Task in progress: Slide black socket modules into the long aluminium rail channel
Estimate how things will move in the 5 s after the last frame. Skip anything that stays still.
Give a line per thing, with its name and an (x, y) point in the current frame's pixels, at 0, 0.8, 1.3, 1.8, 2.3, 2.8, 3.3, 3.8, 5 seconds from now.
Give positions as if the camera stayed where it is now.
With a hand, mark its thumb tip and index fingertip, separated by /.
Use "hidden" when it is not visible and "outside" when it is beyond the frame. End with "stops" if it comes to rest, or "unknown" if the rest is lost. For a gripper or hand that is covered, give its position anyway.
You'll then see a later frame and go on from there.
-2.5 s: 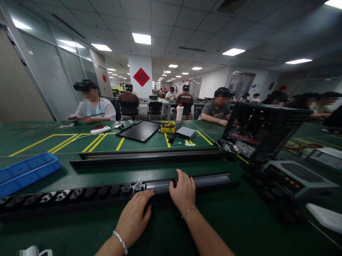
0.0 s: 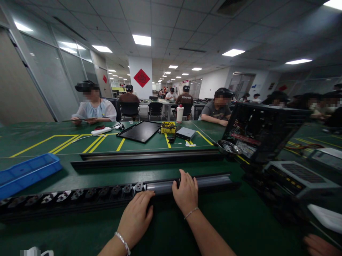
right hand: (177, 182)/(180, 171) (179, 182)/(181, 170) (180, 182)/(184, 172) (180, 182)/(184, 171) (181, 181)/(184, 171) (181, 181)/(184, 171) (182, 182)/(184, 171) (183, 181)/(185, 170) (185, 181)/(186, 170)

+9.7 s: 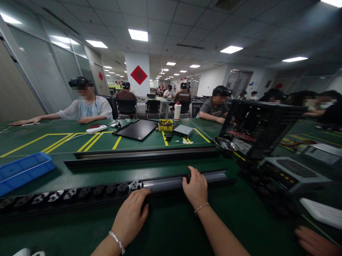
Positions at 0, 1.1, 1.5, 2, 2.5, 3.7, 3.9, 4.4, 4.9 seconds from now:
black socket module: (188, 178) (190, 178) (190, 177) (192, 177) (193, 177) (195, 177) (195, 176) (196, 177) (198, 176)
right hand: (187, 178)/(189, 168) (189, 178)/(190, 167) (189, 177)/(190, 167) (189, 178)/(191, 168) (191, 177)/(192, 168) (193, 177)/(195, 168) (193, 177)/(195, 168) (195, 177)/(197, 167) (195, 177)/(198, 166)

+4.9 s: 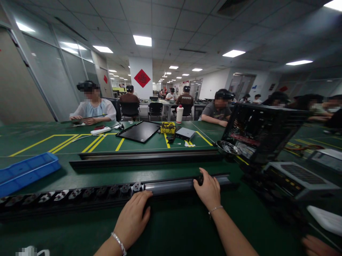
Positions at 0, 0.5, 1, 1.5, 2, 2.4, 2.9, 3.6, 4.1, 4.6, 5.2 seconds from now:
black socket module: (200, 180) (202, 180) (203, 179) (204, 179) (205, 179) (205, 179) (206, 179) (208, 179) stops
right hand: (197, 180)/(200, 169) (200, 180)/(201, 169) (201, 180)/(203, 169) (202, 179)/(204, 169) (202, 179)/(204, 169) (203, 179)/(204, 169) (203, 179)/(205, 169) (203, 180)/(208, 174) stops

